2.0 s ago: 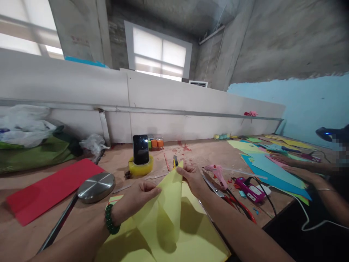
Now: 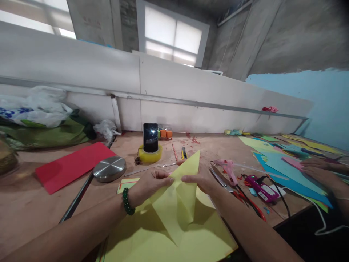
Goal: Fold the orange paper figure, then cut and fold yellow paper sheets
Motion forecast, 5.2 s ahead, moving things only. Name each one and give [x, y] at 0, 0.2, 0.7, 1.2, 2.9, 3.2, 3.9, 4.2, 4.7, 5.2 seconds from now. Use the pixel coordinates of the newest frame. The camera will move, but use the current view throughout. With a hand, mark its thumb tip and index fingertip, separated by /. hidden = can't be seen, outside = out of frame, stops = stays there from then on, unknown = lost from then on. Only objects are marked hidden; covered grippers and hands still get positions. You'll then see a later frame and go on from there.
yellow paper sheet: [176, 198] [176, 198] [176, 195] [175, 195] [157, 159] [153, 178] [158, 191] stops
left hand: [178, 180]/[174, 188] [178, 181]/[174, 187] [178, 182]/[174, 188] [177, 182]/[168, 189] [142, 174]/[161, 166] [149, 196]/[162, 191] [152, 207]/[160, 207] [155, 207]/[158, 209] [152, 207]/[158, 209] [154, 204]/[157, 208]
right hand: [181, 181]/[179, 166] [179, 179]/[180, 172] [179, 176]/[179, 171] [178, 175]/[179, 172] [201, 157]/[196, 157] [177, 195]/[171, 191] [173, 198]/[175, 190] [175, 199]/[174, 189] [177, 205]/[173, 189] [179, 205]/[173, 189]

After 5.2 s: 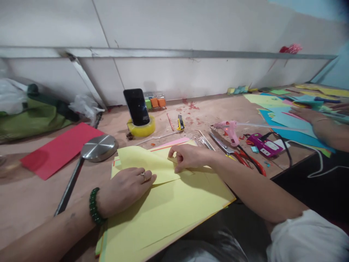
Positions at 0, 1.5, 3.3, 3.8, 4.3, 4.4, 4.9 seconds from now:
yellow paper sheet: [152, 164] [153, 164] [152, 176] [152, 182] [154, 181] [154, 182] [153, 188]
left hand: [148, 177]/[154, 178] [140, 181]/[148, 187] unknown
right hand: [176, 173]/[170, 159] [174, 169]/[177, 160] [180, 137]/[180, 138] [183, 136]/[183, 137] [184, 131]/[181, 134] [184, 131]/[181, 134] [193, 122]/[178, 121]

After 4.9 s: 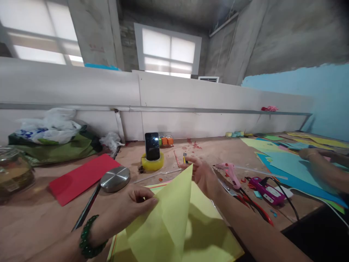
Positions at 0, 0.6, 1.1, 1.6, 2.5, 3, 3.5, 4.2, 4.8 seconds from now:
yellow paper sheet: [166, 217] [166, 215] [166, 215] [168, 219] [163, 227] [152, 233] [150, 229] [146, 237] [150, 237]
left hand: [163, 200]/[150, 212] [165, 202]/[161, 209] [165, 202]/[156, 212] [165, 202]/[149, 217] [164, 205]/[142, 208] [157, 205]/[145, 206] [150, 204]/[156, 199] [162, 212]/[177, 203] [154, 235]/[170, 231]
right hand: [198, 164]/[187, 161] [175, 192]/[175, 182] [175, 192]/[175, 181] [181, 180]/[180, 183] [176, 186]/[185, 188] [176, 188]/[186, 194] [179, 198]/[180, 199] [181, 196]/[177, 188] [181, 196]/[177, 189]

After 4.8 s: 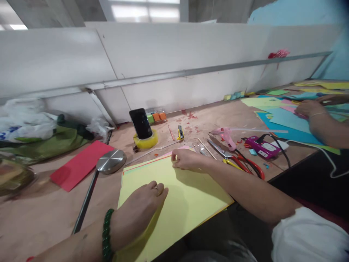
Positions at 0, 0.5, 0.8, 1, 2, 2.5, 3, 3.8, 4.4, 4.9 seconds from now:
yellow paper sheet: [150, 204] [147, 204] [147, 202] [143, 204] [131, 160] [135, 155] [164, 190] [168, 206] stops
left hand: [151, 203]/[167, 196] [131, 256]/[158, 228] unknown
right hand: [176, 167]/[172, 161] [175, 167]/[173, 162] [176, 167]/[173, 165] [166, 170]/[164, 164] [149, 165]/[155, 158] [152, 158]/[155, 156] [173, 179]/[169, 180] [160, 186]/[171, 185] [171, 171]/[177, 163] [159, 190]/[162, 182]

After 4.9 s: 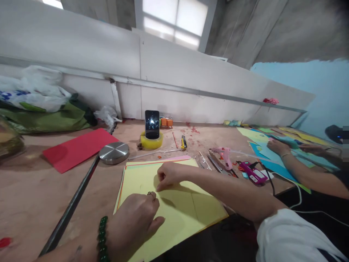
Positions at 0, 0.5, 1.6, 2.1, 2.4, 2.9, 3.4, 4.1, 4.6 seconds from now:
yellow paper sheet: [169, 208] [170, 205] [173, 218] [173, 215] [171, 210] [172, 208] [169, 207] stops
right hand: [161, 191]/[165, 184] [175, 171]/[177, 169] [184, 249]/[180, 205] [193, 207]/[186, 194] [192, 196]/[188, 186] [189, 198]/[189, 182] stops

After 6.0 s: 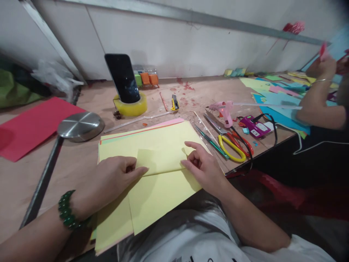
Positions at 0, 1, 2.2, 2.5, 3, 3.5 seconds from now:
left hand: [146, 167]/[127, 180] [146, 169]/[126, 180] [145, 169]/[127, 181] [144, 169]/[127, 182] [142, 169]/[156, 155] [141, 175]/[157, 176]
right hand: [184, 160]/[183, 146] [186, 162]/[183, 146] [186, 162]/[181, 147] [186, 162]/[179, 149] [183, 163]/[174, 154] [176, 179]/[169, 175]

